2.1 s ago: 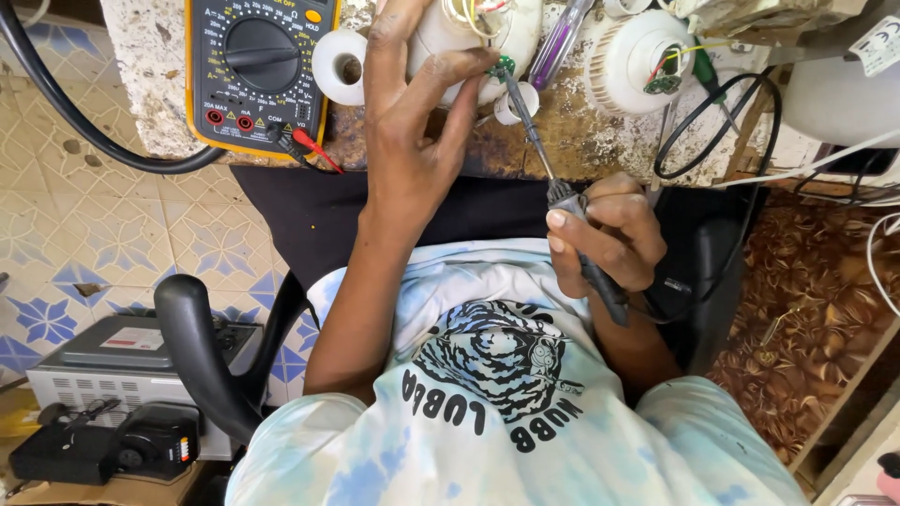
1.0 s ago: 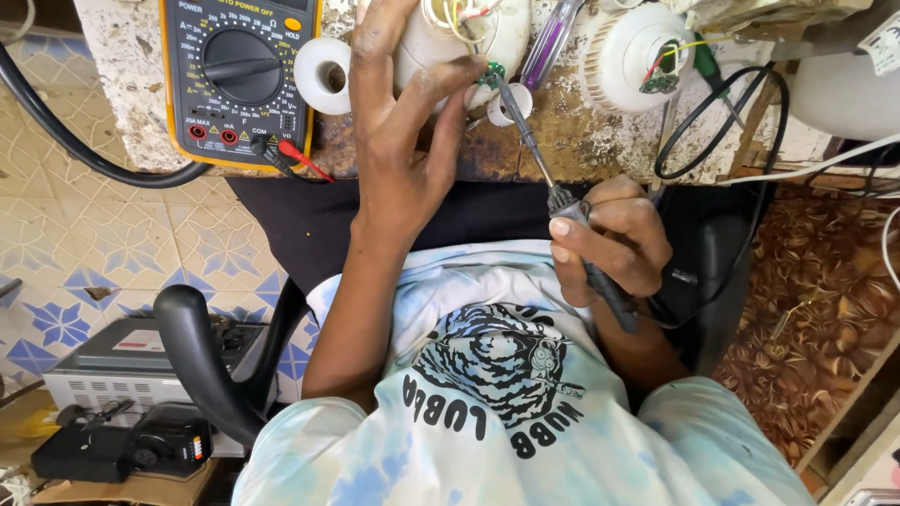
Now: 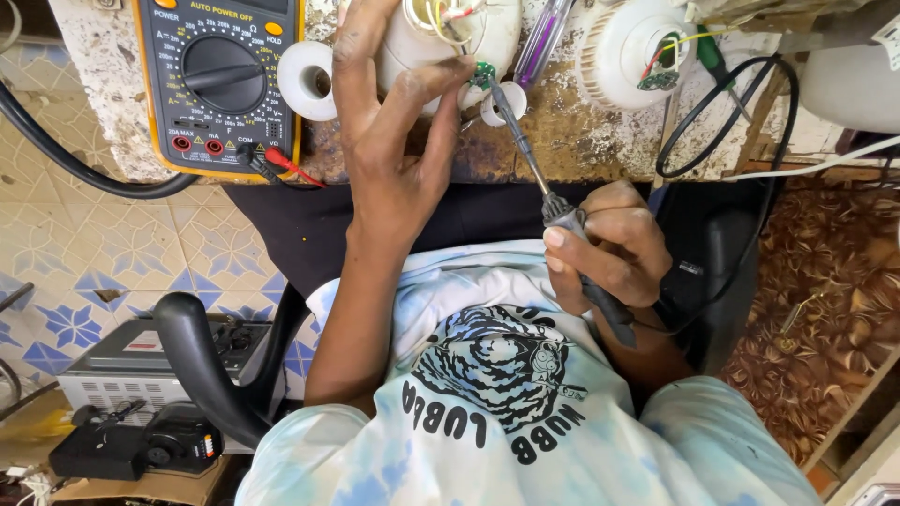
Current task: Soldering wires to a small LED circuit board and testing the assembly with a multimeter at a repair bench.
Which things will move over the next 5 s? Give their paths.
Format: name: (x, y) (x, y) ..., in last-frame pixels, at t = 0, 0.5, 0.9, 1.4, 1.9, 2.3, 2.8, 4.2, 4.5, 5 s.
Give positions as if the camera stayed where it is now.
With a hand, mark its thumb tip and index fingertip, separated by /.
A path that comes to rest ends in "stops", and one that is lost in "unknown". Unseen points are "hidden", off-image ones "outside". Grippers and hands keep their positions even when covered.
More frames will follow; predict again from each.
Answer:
grey and black soldering iron: (562, 222) (559, 219) (563, 219) (559, 220) (559, 220) (553, 223) (557, 227) (639, 155) (641, 151) (645, 141)
left hand: (450, 71)/(464, 66) (451, 75)/(464, 66) (451, 77)/(467, 68) (452, 73)/(465, 64) (455, 73)/(465, 64) (454, 71)/(464, 66) (455, 71)/(465, 66) (466, 76)/(469, 64) stops
right hand: (555, 257)/(554, 232) (550, 249)/(548, 229) (556, 252)/(552, 232) (547, 250)/(543, 229) (549, 252)/(548, 230) (539, 250)/(538, 234) (544, 249)/(538, 243) (681, 169)/(654, 153) (685, 164)/(653, 145) (691, 148)/(657, 132)

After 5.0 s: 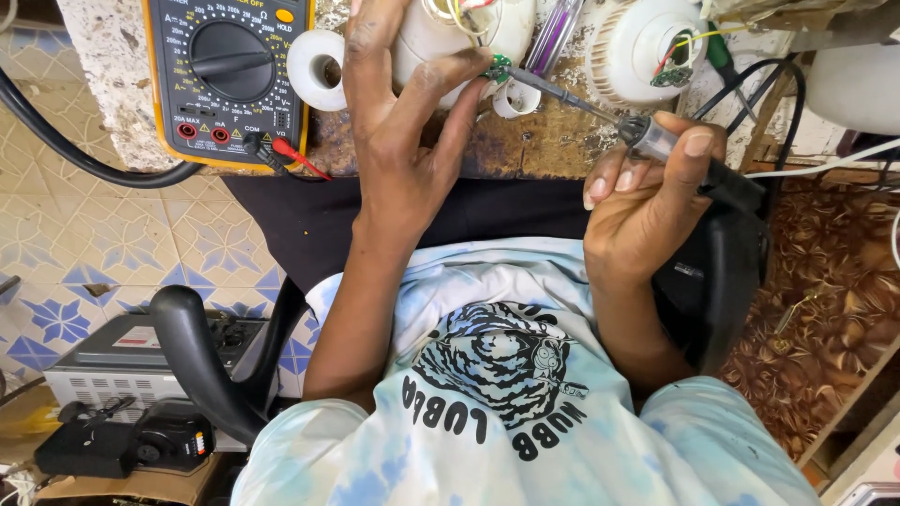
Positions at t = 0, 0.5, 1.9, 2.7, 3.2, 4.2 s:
grey and black soldering iron: (652, 139) (681, 138) (655, 132) (652, 116) (658, 128) (652, 116)
right hand: (699, 147)/(665, 131) (737, 157)/(692, 127) (687, 142)/(673, 136) (690, 113)/(660, 112) (691, 124)/(679, 131) (688, 110)/(660, 109)

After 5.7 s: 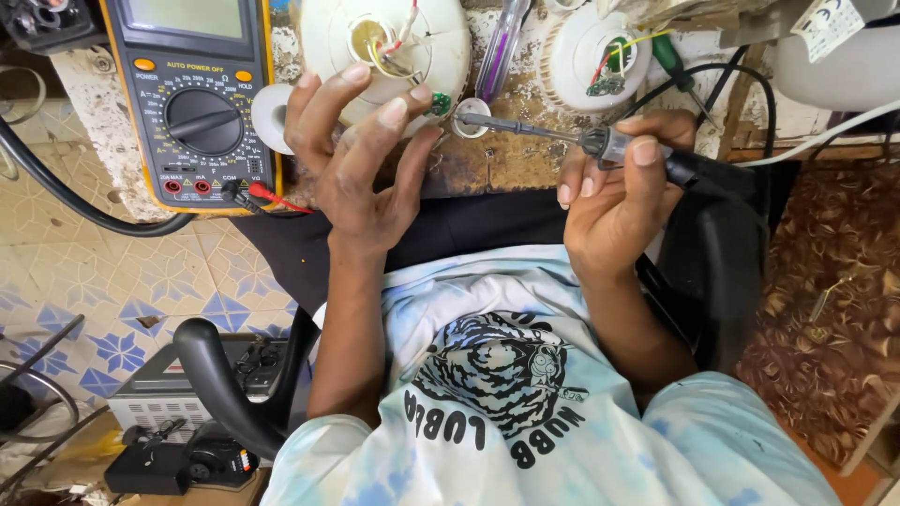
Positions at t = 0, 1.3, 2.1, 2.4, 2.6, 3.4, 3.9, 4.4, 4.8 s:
grey and black soldering iron: (615, 146) (595, 136) (590, 128) (590, 128) (585, 134) (609, 147) (602, 146) (583, 137) (580, 131)
left hand: (429, 122)/(395, 117) (430, 111)/(379, 84) (427, 109)/(349, 65) (427, 107)/(346, 64) (425, 108)/(345, 63) (437, 104)/(422, 97) (436, 116)/(415, 83) (425, 109)/(416, 78) (423, 107)/(414, 74)
right hand: (642, 145)/(628, 139) (620, 133)/(609, 134) (618, 120)/(598, 123) (617, 124)/(597, 124) (616, 127)/(587, 122) (638, 146)/(624, 142) (634, 148)/(619, 143) (608, 137)/(596, 133) (610, 128)/(592, 124)

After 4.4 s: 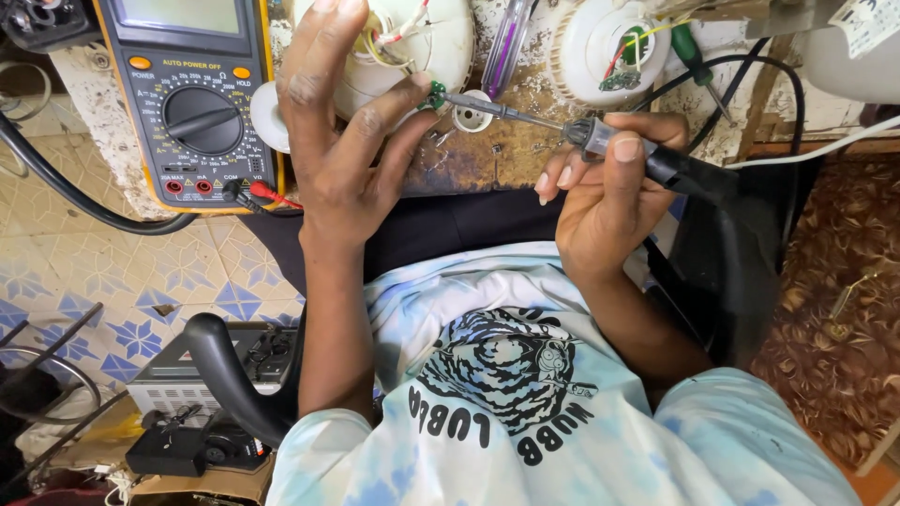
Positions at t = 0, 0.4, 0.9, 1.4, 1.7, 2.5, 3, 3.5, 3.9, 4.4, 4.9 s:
grey and black soldering iron: (598, 138) (595, 131) (594, 129) (594, 146) (596, 140) (675, 138) (643, 154) (589, 193) (484, 230) (469, 228) (469, 227)
left hand: (432, 109)/(423, 76) (430, 107)/(421, 73) (430, 106)/(421, 74) (431, 107)/(419, 77) (430, 105)/(419, 79) (435, 103)/(421, 74) (398, 135)/(390, 107) (316, 146)/(300, 103) (299, 143)/(302, 117) (292, 146)/(300, 117) (279, 152)/(300, 116)
right hand: (625, 138)/(612, 133) (627, 128)/(608, 123) (631, 126)/(606, 123) (623, 152)/(615, 143) (626, 146)/(616, 137) (709, 152)/(682, 132) (678, 163)/(659, 145) (609, 203)/(608, 178) (475, 240)/(471, 219) (455, 237)/(454, 219) (455, 237)/(454, 218)

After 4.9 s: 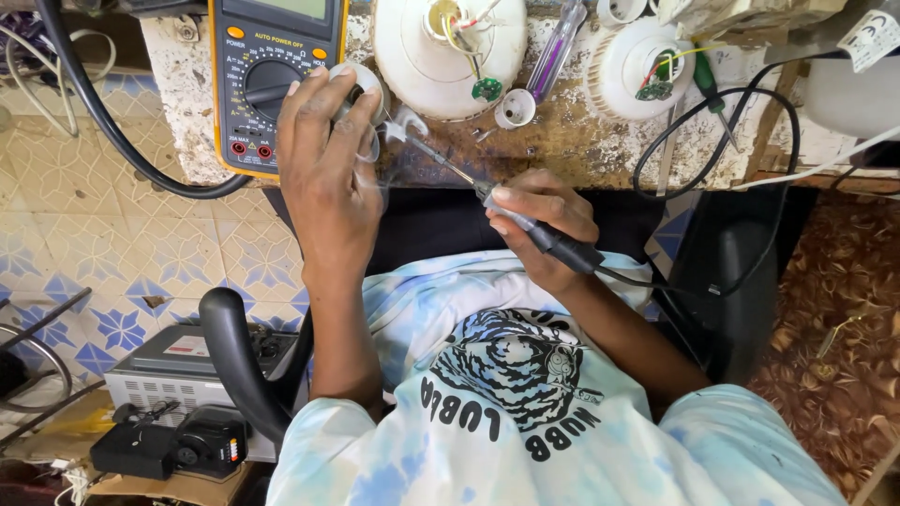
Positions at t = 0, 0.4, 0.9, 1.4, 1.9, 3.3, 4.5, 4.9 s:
grey and black soldering iron: (509, 208) (617, 200) (650, 159) (635, 148) (629, 143) (627, 140) (627, 148) (627, 148)
left hand: (345, 123)/(373, 90) (400, 123)/(392, 94) (494, 97)/(492, 68) (493, 101)/(486, 72) (482, 105)/(486, 70) (485, 96)/(484, 68) stops
right hand: (494, 217)/(496, 198) (640, 214)/(630, 192) (682, 161)/(657, 152) (660, 152)/(640, 140) (654, 147)/(636, 137) (658, 144)/(631, 132) (655, 156)/(639, 142) (655, 156)/(637, 142)

